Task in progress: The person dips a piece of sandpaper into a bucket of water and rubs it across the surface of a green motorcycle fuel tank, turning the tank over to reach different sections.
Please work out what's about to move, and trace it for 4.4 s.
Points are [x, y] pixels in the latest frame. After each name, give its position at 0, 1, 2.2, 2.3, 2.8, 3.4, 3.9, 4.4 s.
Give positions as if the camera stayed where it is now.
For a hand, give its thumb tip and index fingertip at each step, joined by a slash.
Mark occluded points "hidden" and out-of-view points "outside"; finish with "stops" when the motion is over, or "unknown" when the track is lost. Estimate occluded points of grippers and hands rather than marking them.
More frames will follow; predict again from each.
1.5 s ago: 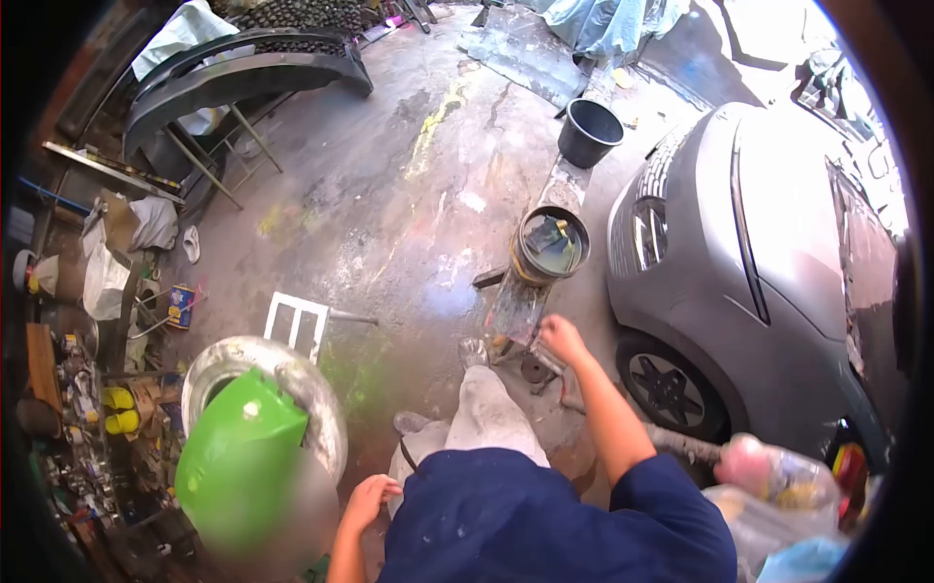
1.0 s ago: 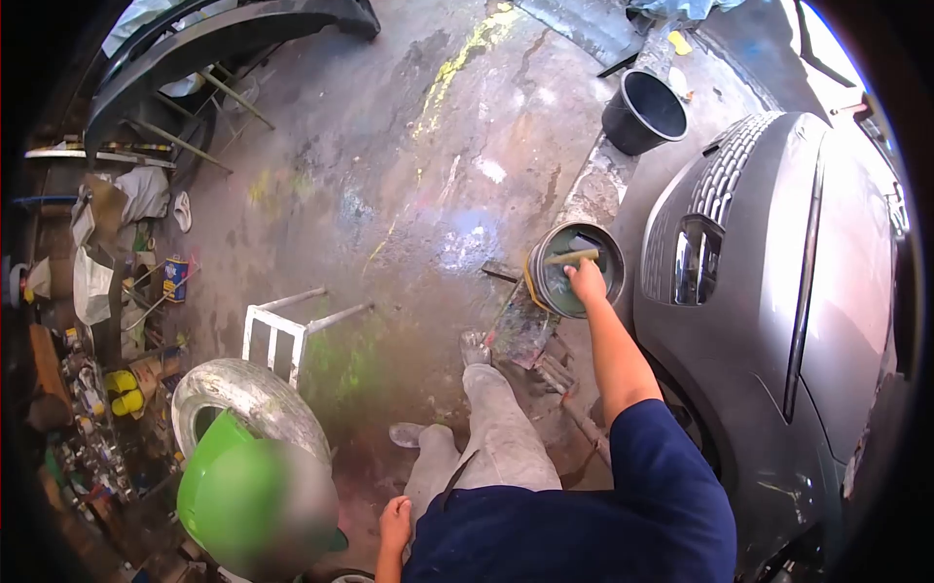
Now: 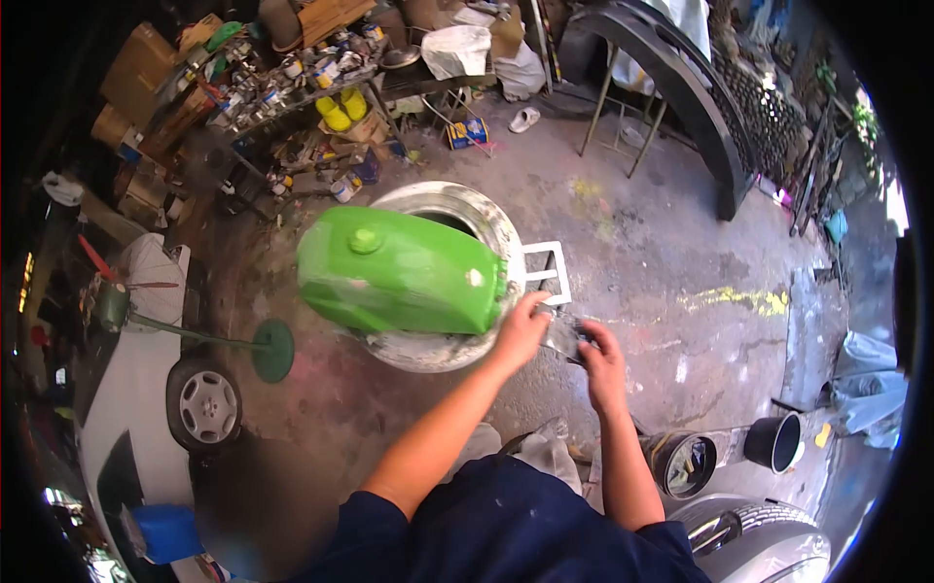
dark gray piece of sandpaper: [565, 334] [402, 265] [395, 262] [405, 220] [406, 257] [443, 237] [449, 242] [467, 238]
left hand: [547, 315]/[546, 294] [340, 221]/[326, 205] stops
right hand: [580, 347]/[585, 320] [389, 291]/[398, 255] [368, 290]/[394, 246] [371, 251]/[405, 217] [374, 280]/[405, 243] [414, 237]/[451, 222] [420, 237]/[450, 234] [447, 227]/[463, 233]

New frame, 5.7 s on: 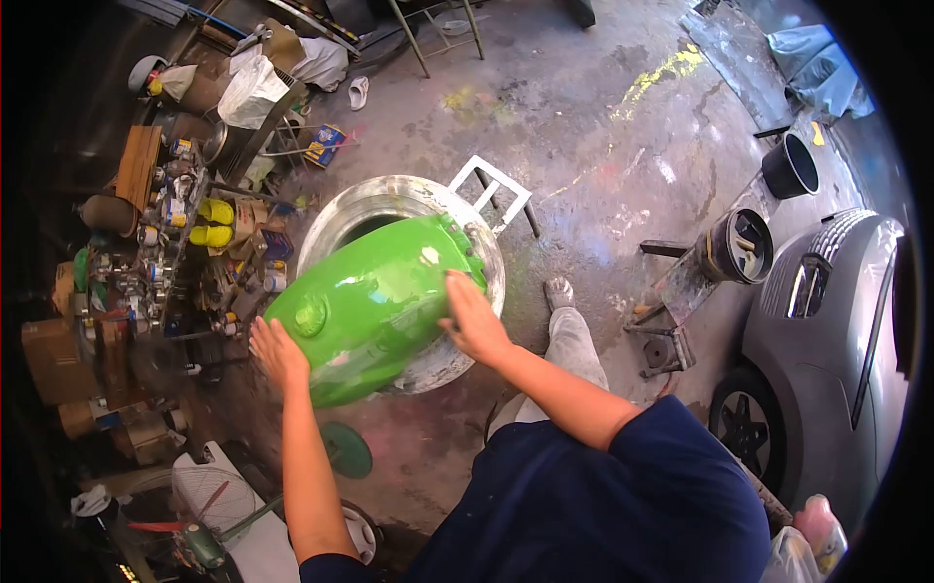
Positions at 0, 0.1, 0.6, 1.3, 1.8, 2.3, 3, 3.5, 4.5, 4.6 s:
green motorcycle fuel tank: [372, 306] [372, 306] [372, 309] [373, 308] [367, 310] [361, 312] stops
dark gray piece of sandpaper: [458, 289] [469, 292] [391, 306] [463, 294] [371, 280] [314, 363] [333, 346] [330, 319] [311, 357] [323, 350]
right hand: [447, 320]/[454, 276] [455, 323]/[458, 282] [379, 358]/[377, 307] [444, 320]/[458, 281] [360, 322]/[356, 281] [325, 393]/[306, 362] [337, 374]/[323, 344] [328, 342]/[317, 310] [318, 383]/[299, 357] [330, 377]/[310, 350]

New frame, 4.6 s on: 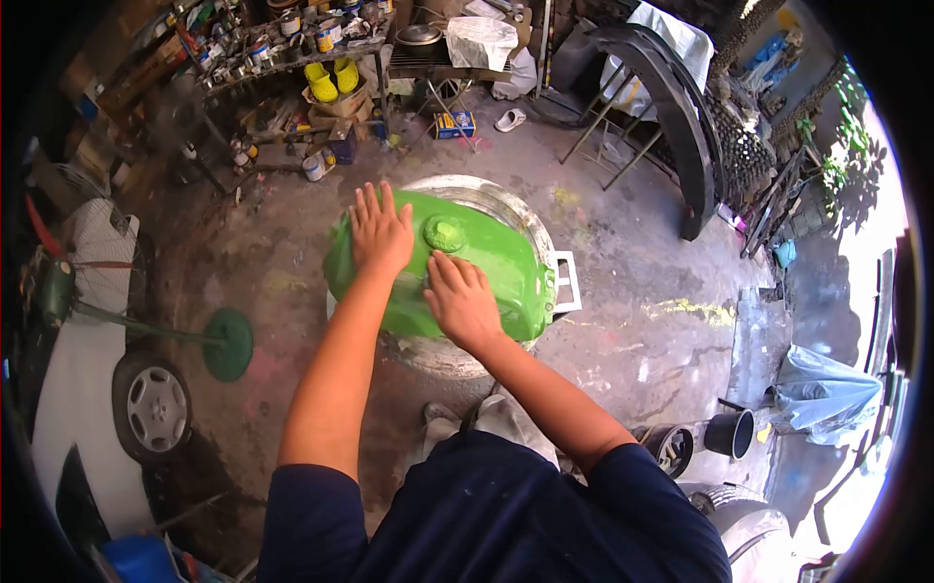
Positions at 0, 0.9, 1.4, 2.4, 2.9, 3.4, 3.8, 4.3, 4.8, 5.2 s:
dark gray piece of sandpaper: [450, 271] [483, 252] [463, 277] [484, 281] [517, 296] [539, 324] [600, 388] [644, 409] [633, 396] [577, 336]
right hand: [428, 293]/[437, 260] [466, 265]/[476, 239] [446, 303]/[447, 272] [459, 308]/[468, 276] [491, 318]/[511, 287] [527, 339]/[548, 314] [615, 389]/[611, 380] [690, 417]/[682, 415] [686, 440]/[685, 441] [589, 341]/[586, 356]

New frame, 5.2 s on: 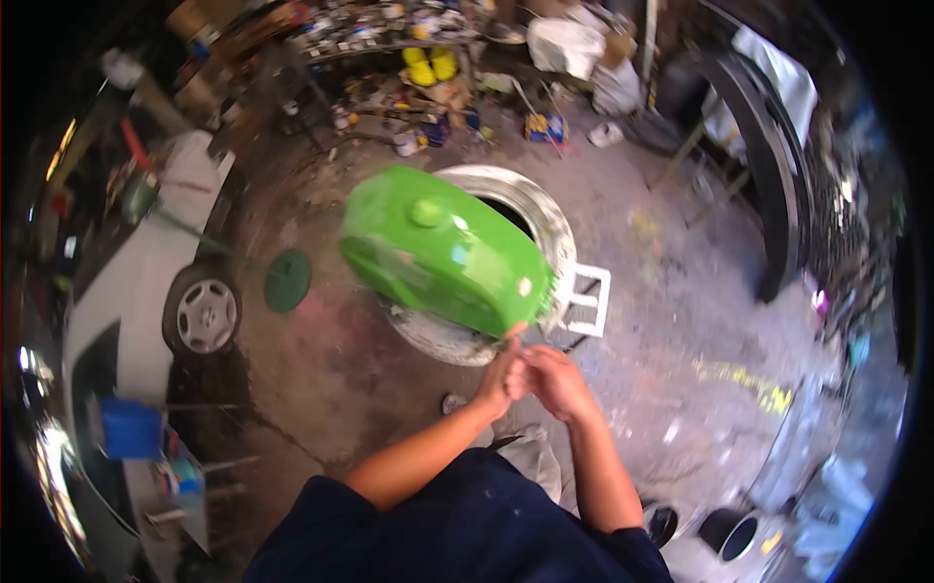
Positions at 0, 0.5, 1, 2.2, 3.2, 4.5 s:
dark gray piece of sandpaper: [528, 344] [376, 255] [400, 265] [411, 287] [453, 324] [464, 311]
left hand: [513, 340]/[519, 325] [397, 250]/[366, 244] [416, 256]/[383, 251] [439, 278]/[403, 274] [475, 316]/[442, 313] [500, 308]/[459, 298]
right hand: [527, 349]/[517, 363] [354, 184]/[358, 179] [377, 175]/[381, 167] stops

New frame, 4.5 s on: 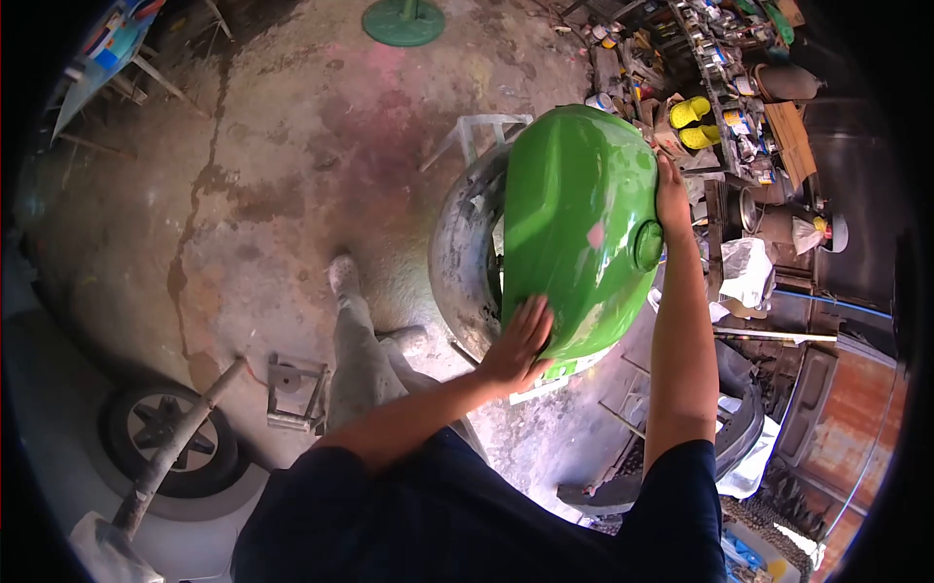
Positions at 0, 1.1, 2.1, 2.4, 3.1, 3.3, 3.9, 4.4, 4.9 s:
green motorcycle fuel tank: [578, 238] [579, 240] [577, 239] [578, 240] [578, 235] [579, 223] [580, 217] stops
dark gray piece of sandpaper: [534, 318] [505, 324] [497, 234] [499, 263] [513, 146] [511, 174] [544, 120] [528, 116] [603, 111]
left hand: [555, 361]/[549, 309] [520, 333]/[501, 304] [485, 213]/[506, 213] [492, 236]/[505, 228] [512, 126]/[524, 142] [524, 162]/[517, 161] [557, 103]/[551, 116] [535, 106]/[546, 111] [611, 116]/[621, 116]

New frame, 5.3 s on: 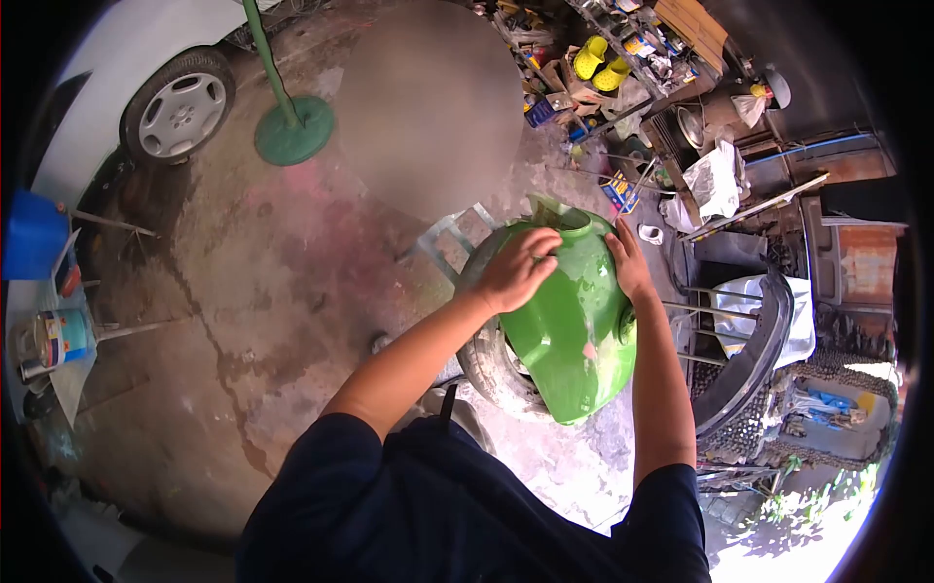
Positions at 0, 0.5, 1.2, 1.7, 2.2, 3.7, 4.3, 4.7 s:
dark gray piece of sandpaper: [543, 248] [543, 254] [542, 260] [553, 295] [544, 276] [500, 328] [490, 282] [490, 307]
left hand: [555, 259]/[557, 239] [550, 266]/[553, 244] [569, 282]/[550, 240] [581, 322]/[553, 281] [576, 296]/[543, 259] [505, 335]/[491, 310] [484, 283]/[488, 262] [478, 301]/[491, 283]

